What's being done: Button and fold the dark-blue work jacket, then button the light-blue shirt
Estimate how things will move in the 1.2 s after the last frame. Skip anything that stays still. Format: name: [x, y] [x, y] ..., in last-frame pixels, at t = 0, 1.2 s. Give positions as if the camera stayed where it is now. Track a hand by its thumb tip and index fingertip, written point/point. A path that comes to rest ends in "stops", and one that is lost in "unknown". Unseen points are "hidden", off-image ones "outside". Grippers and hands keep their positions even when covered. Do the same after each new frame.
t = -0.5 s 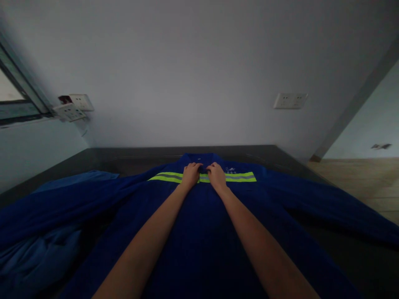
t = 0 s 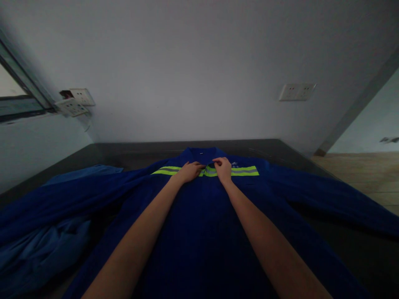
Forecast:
right hand: [216, 163]/[212, 161] [207, 170]/[203, 168]

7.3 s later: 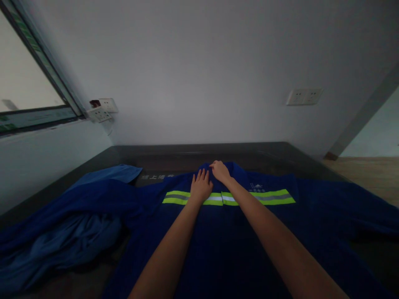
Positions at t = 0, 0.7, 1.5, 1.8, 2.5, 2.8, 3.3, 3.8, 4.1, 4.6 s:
left hand: [211, 182]/[208, 172] [212, 182]/[209, 173] [209, 181]/[206, 172] [211, 182]/[211, 173] [192, 177]/[194, 165] [170, 176]/[171, 171] [165, 169]/[163, 174] [188, 170]/[190, 170] [197, 171]/[196, 172] [196, 168]/[195, 169]
right hand: [213, 166]/[209, 166] [210, 165]/[207, 164] [209, 162]/[206, 160] [207, 165]/[204, 164] [202, 174]/[201, 169] stops

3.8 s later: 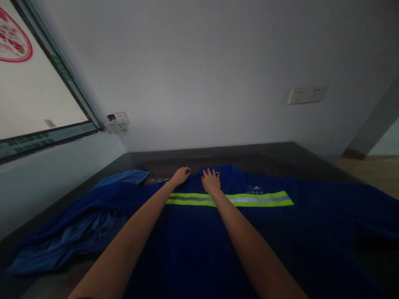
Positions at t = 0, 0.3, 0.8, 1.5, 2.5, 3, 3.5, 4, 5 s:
left hand: [189, 173]/[191, 173] [198, 174]/[198, 175] [197, 171]/[197, 172] [197, 171]/[200, 170] [198, 170]/[200, 170] [200, 170]/[203, 167] [203, 168]/[204, 168] stops

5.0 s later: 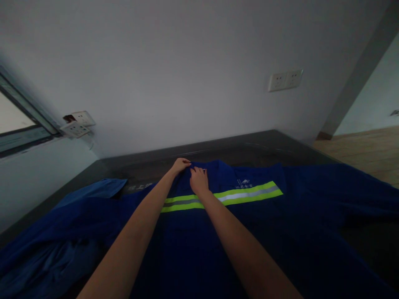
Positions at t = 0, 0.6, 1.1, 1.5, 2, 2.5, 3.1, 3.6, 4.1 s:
left hand: [191, 165]/[191, 164] [190, 171]/[194, 167] [194, 175]/[193, 167] [196, 176]/[195, 168] [196, 176]/[195, 166] [180, 171]/[183, 169] [183, 171]/[184, 168] [182, 167]/[184, 165] [193, 176]/[191, 169]
right hand: [194, 174]/[191, 170] [195, 169]/[191, 166] [196, 170]/[194, 164] [201, 163]/[199, 159] [219, 169]/[218, 164] [199, 163]/[199, 165] [190, 164]/[192, 161] [191, 162]/[191, 160] [193, 162]/[191, 161]

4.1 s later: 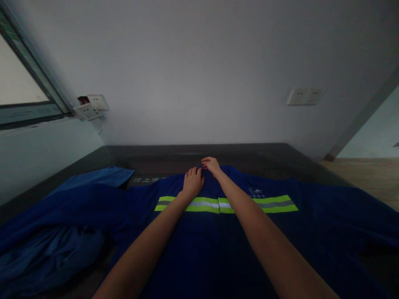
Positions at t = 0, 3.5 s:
left hand: [203, 178]/[202, 170] [26, 207]/[24, 197]
right hand: [203, 163]/[201, 161] [132, 224]/[150, 200]

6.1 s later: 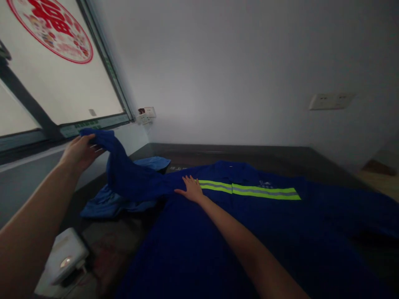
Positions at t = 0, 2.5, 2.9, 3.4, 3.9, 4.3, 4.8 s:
dark-blue work jacket with reflective stripe: [228, 231] [233, 232] [232, 233] [230, 229] [223, 223] [223, 223] [220, 220]
left hand: [97, 138]/[101, 136] [197, 209]/[200, 205] [173, 202]/[175, 194] [170, 203]/[177, 198] [166, 206]/[174, 201] [163, 207]/[171, 204] [173, 202]/[179, 198]
right hand: [175, 189]/[183, 177] [306, 221]/[301, 202] [306, 227]/[298, 209] [265, 187]/[264, 186] [185, 168]/[187, 165] [187, 169]/[185, 169] [187, 162]/[186, 161]

